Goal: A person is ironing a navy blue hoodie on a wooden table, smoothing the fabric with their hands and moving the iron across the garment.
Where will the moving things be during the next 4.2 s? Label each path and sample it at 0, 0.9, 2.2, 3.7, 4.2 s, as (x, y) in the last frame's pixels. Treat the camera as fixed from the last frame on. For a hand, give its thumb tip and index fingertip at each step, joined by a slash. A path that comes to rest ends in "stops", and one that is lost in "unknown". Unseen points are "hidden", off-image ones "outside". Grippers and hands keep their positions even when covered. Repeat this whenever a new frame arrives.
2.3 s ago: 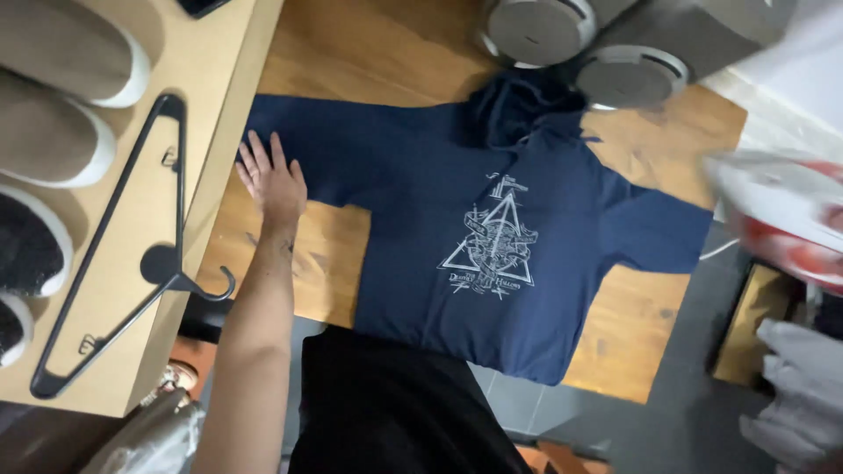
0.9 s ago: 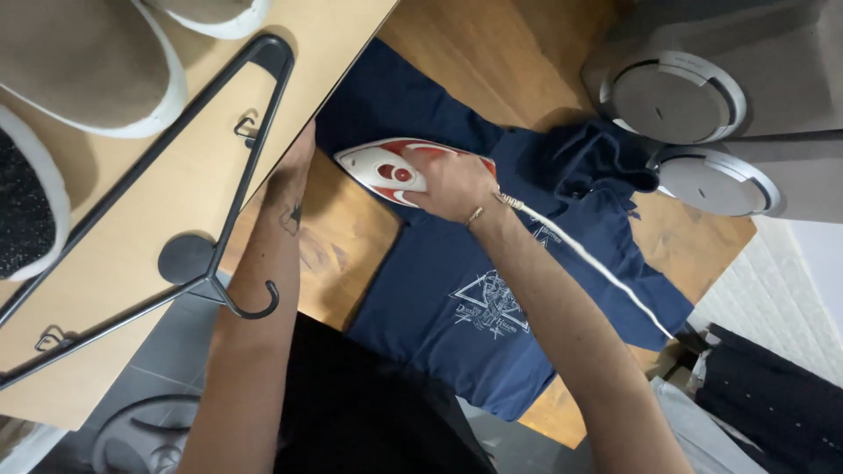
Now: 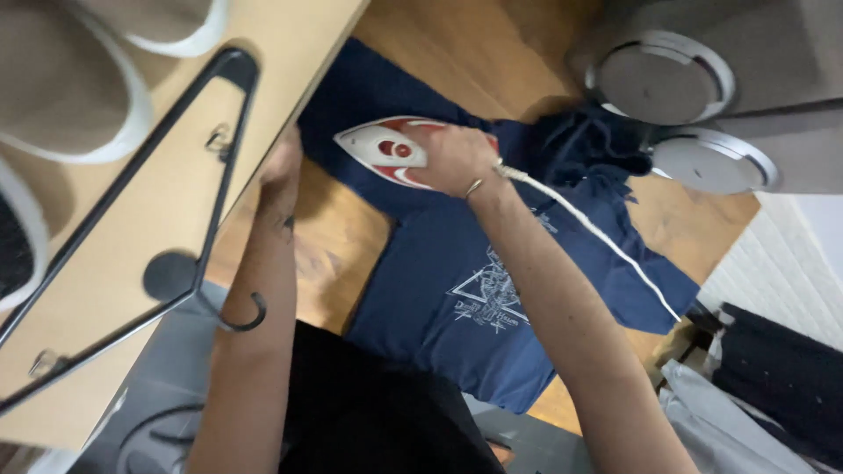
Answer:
white and red steam iron: (406, 151) (667, 347) outside (670, 329) (657, 330)
left hand: (268, 95)/(255, 116) (282, 114)/(260, 107) (629, 369)/(649, 364) (669, 375)/(664, 377) (572, 356)/(563, 368)
right hand: (405, 173)/(402, 131) (657, 377)/(700, 363) outside (665, 341)/(665, 314) (658, 336)/(662, 314)

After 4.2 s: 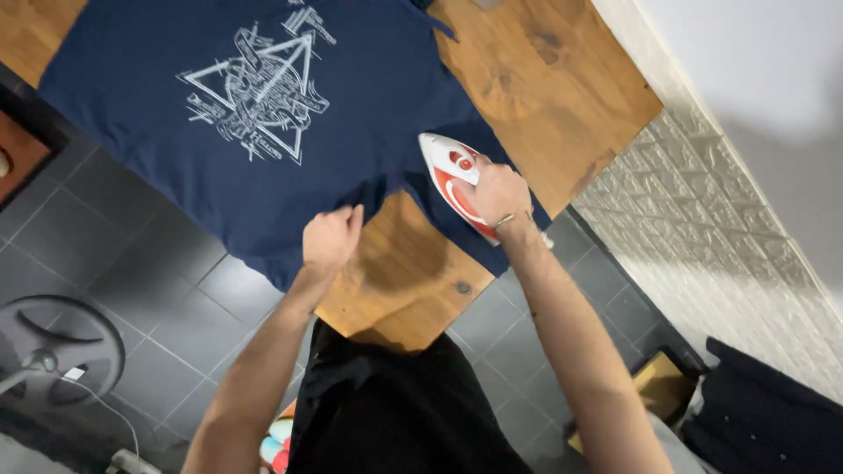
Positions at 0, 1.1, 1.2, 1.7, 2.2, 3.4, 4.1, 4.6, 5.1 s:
navy blue hoodie: (261, 92) (269, 95) (268, 95) (271, 94) (264, 91) (276, 87) (269, 84) (280, 100) (280, 100)
white and red steam iron: (461, 182) (464, 167) (466, 164) (462, 193) (499, 223) (696, 187) (601, 151) (597, 149) (571, 150)
left hand: (358, 209)/(349, 227) (320, 224)/(349, 254) (321, 227)/(350, 253) (324, 225)/(351, 252) (322, 225)/(348, 252) (327, 223)/(350, 254) (346, 237)/(342, 259) (390, 290)/(375, 290) (389, 316)/(376, 320)
right hand: (455, 183)/(474, 164) (458, 163)/(480, 145) (462, 158)/(487, 146) (453, 194)/(474, 171) (496, 226)/(514, 201) (672, 207)/(697, 198) (568, 173)/(597, 158) (575, 175)/(601, 153) (469, 278)/(476, 278)

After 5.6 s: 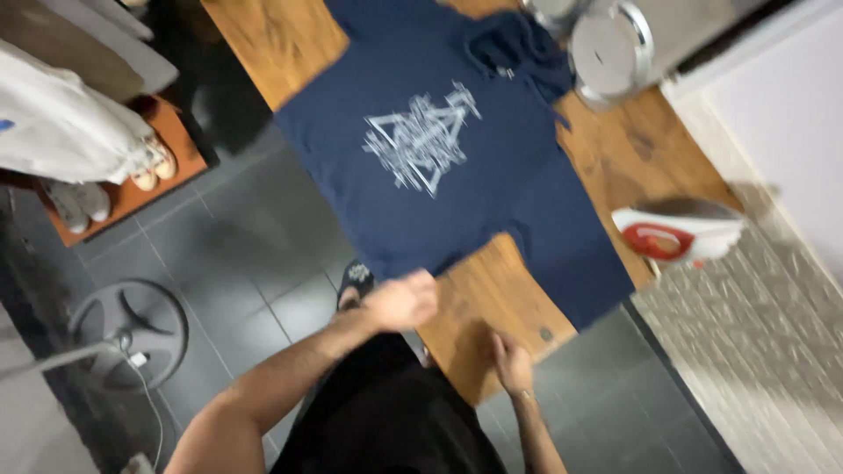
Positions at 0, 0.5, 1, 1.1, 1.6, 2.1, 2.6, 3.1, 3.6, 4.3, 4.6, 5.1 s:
navy blue hoodie: (428, 142) (429, 148) (424, 143) (423, 138) (445, 146) (439, 149) (430, 181) (418, 198) (413, 205) (383, 245) (353, 259) (263, 328)
left hand: (434, 310)/(430, 307) (276, 121)/(257, 102) (321, 163)/(310, 168) (348, 188)/(337, 187) (353, 142)/(359, 160) (373, 70)/(368, 57) (293, 238)/(299, 234) (463, 108)/(478, 126) (482, 171)/(480, 183) (433, 214)/(445, 223) (400, 186)/(415, 198) (231, 142)/(235, 141)
right hand: (495, 335)/(489, 350) (415, 341)/(420, 340) (398, 271)/(402, 272) (389, 226)/(388, 224) (399, 202)/(414, 194) (373, 255)/(393, 241) (368, 199)/(399, 214) (358, 224)/(343, 232) (328, 240)/(340, 230) (269, 307)/(283, 306) (253, 411)/(270, 415) outside

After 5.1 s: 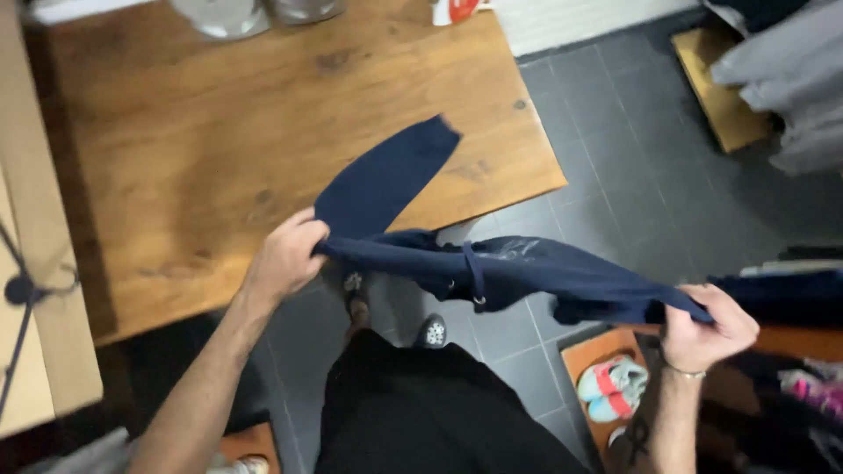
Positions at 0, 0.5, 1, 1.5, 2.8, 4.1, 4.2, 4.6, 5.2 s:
navy blue hoodie: (487, 270) (458, 324) (510, 321) (539, 292) (329, 191) (295, 203) (292, 200) (299, 214) (325, 201)
left hand: (316, 254)/(318, 245) (239, 402)/(243, 381) (387, 356)/(388, 346) (368, 286)/(373, 281) (200, 65)/(197, 68) (418, 192)/(396, 191) (418, 192)/(396, 189) (417, 195)/(394, 191) (393, 182)/(391, 189)
right hand: (676, 282)/(674, 294) (654, 285)/(657, 300) (587, 319)/(615, 324) (638, 281)/(666, 292) (409, 65)/(421, 38) (571, 97)/(568, 93) (570, 70)/(570, 69) (577, 56)/(583, 48) (510, 46)/(514, 37)

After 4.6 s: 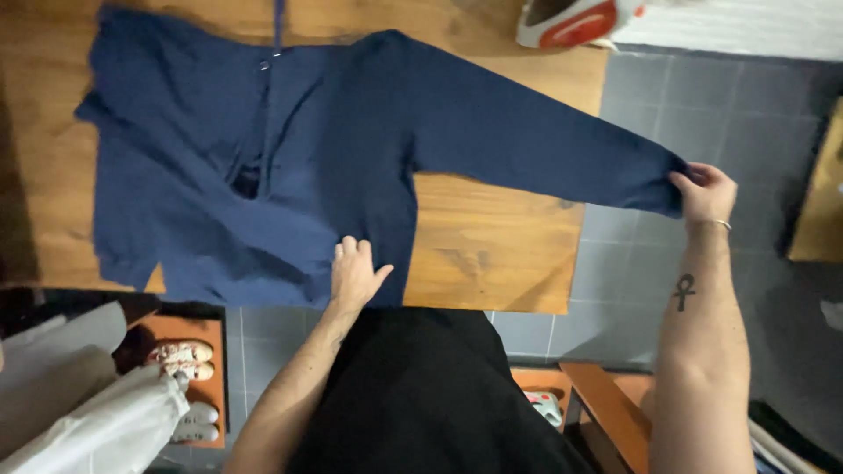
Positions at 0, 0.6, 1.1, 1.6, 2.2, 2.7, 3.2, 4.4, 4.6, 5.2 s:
navy blue hoodie: (277, 184) (308, 185) (334, 178) (324, 181) (305, 152) (319, 154) (319, 154) (279, 136) (271, 132) (271, 132)
left hand: (389, 268)/(365, 253) (361, 257)/(356, 264) (154, 245)/(102, 261) (39, 137)/(36, 135) (31, 74)/(26, 106) (69, 32)/(29, 3) (53, 16)/outside unknown
right hand: (669, 173)/(683, 165) (587, 138)/(598, 130) (278, 167)/(291, 186) (280, 129)/(278, 131) outside (305, 49)/(325, 36) (327, 178)/(357, 150) unknown

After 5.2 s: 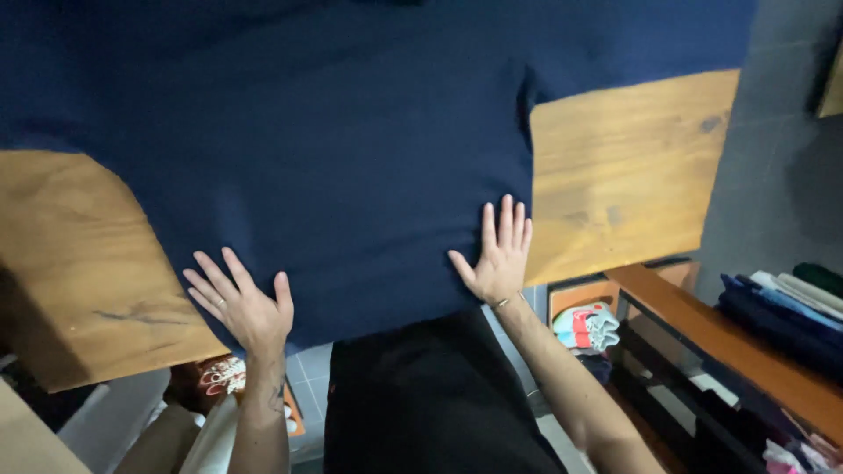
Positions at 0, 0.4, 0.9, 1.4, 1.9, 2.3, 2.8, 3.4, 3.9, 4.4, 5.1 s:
white and red steam iron: outside outside outside outside outside (612, 14) outside (678, 1) outside (699, 6) (599, 27)
left hand: (281, 269)/(226, 248) (302, 296)/(250, 270) (340, 265)/(303, 242) (462, 109)/(442, 51) (457, 103)/(437, 45) stops
right hand: (448, 254)/(487, 206) (444, 298)/(468, 239) (514, 272)/(543, 238) outside outside (624, 34)/outside outside (683, 32)/outside (738, 9)/outside (704, 36)/outside (605, 54)/(608, 3)

